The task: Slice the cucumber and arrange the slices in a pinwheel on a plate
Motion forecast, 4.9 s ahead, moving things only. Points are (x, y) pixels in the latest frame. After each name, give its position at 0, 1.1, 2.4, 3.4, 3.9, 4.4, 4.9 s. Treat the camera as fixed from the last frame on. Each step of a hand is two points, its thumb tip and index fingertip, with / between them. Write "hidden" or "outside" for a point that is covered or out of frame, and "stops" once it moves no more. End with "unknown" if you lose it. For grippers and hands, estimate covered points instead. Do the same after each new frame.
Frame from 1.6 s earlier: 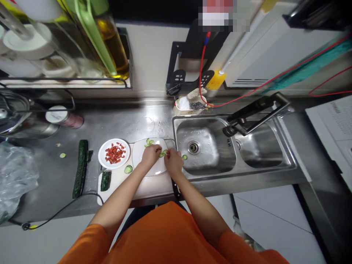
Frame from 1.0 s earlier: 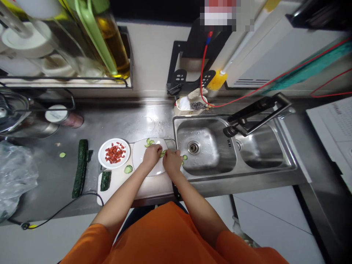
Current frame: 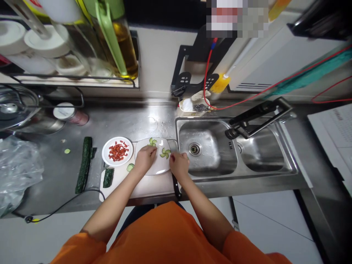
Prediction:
thin cucumber slice: hidden (131, 167) (153, 164) stops
left hand: (155, 150)/(157, 149) (129, 168)/(128, 168) (154, 164)/(153, 161) (150, 164)/(153, 164) (151, 164)/(153, 164) (151, 164)/(153, 164) (146, 162)/(149, 161)
right hand: (173, 157)/(171, 157) (159, 168)/(158, 169) (159, 165)/(158, 167) (158, 166)/(157, 167) (157, 174)/(155, 173) stops

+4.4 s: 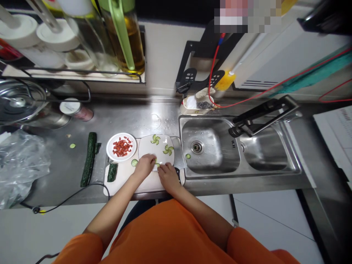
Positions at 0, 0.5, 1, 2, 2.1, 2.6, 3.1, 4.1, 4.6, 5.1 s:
thin cucumber slice: hidden hidden (134, 163) (148, 167) (151, 166) (155, 166) (152, 167) (154, 166) stops
left hand: (154, 160)/(157, 160) (150, 158)/(153, 157) (133, 167)/(131, 163) (147, 166)/(144, 165) (152, 165)/(149, 164) (155, 160)/(158, 162) (154, 164)/(153, 163) (153, 166)/(155, 165) stops
right hand: (160, 172)/(157, 170) (161, 169)/(159, 168) (162, 167)/(160, 167) (156, 163)/(154, 161) (155, 162)/(153, 162) (157, 163)/(157, 163) (159, 158)/(158, 160) stops

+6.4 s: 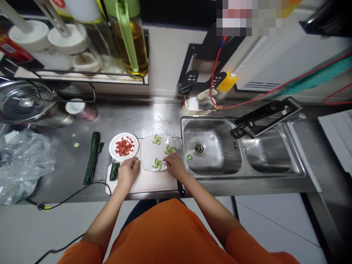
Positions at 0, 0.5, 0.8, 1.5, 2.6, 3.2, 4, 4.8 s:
thin cucumber slice: hidden (136, 162) (138, 163) (149, 160) (145, 154) stops
left hand: (137, 162)/(137, 160) (136, 164)/(134, 161) (138, 164)/(134, 164) (146, 153)/(148, 158) (142, 154)/(143, 154) (141, 154)/(143, 154) (147, 165)/(145, 154) (147, 164)/(144, 154)
right hand: (168, 161)/(163, 161) (165, 170)/(162, 171) (165, 169)/(161, 170) (152, 157)/(150, 158) (150, 149)/(150, 151) (152, 150)/(151, 151) (150, 159)/(147, 151) (151, 160)/(147, 152)

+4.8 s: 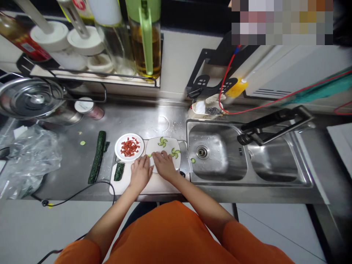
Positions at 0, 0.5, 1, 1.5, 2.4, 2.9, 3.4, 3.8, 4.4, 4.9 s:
thin cucumber slice: hidden (140, 163) (142, 164) (153, 165) (153, 155) stops
left hand: (152, 166)/(149, 156) (140, 167)/(136, 162) (141, 164)/(139, 164) (154, 164)/(151, 163) (152, 156)/(151, 154) (149, 152)/(151, 151) stops
right hand: (156, 162)/(152, 154) (158, 164)/(156, 163) (156, 169)/(154, 168) (155, 164)/(153, 164) (156, 159)/(154, 159) (156, 155)/(154, 156) (156, 156)/(154, 156) (156, 155)/(154, 156) (155, 157)/(153, 157) (156, 158)/(152, 157)

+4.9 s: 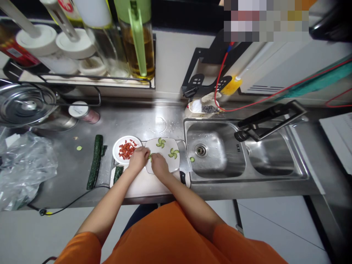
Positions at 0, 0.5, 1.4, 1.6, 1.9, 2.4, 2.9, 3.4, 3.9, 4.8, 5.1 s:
left hand: (148, 153)/(150, 154) (146, 153)/(149, 152) (125, 157)/(123, 157) (123, 157)/(123, 158) (125, 157)/(125, 157) (149, 158)/(149, 159) stops
right hand: (155, 159)/(151, 158) (157, 159)/(153, 158) (160, 166)/(157, 166) (160, 166)/(157, 166) (160, 165)/(158, 165) (158, 160)/(156, 159) (155, 158)/(154, 161) stops

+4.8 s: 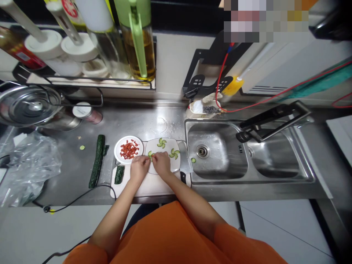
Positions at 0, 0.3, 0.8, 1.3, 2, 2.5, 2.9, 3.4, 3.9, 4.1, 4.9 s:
left hand: (149, 159)/(149, 159) (148, 159)/(149, 159) (148, 159)/(149, 159) (149, 158)/(150, 158) (146, 159)/(147, 158) (122, 152)/(121, 151) (124, 151)/(124, 150) (125, 153)/(125, 153) (160, 146)/(162, 145) stops
right hand: (154, 156)/(153, 158) (153, 158)/(153, 159) (153, 158)/(153, 159) (153, 159)/(154, 160) (155, 158)/(155, 160) (161, 163)/(160, 165) (161, 164)/(160, 166) (162, 163)/(161, 165) (167, 147)/(165, 144) (165, 145)/(164, 144) (168, 144)/(167, 145)

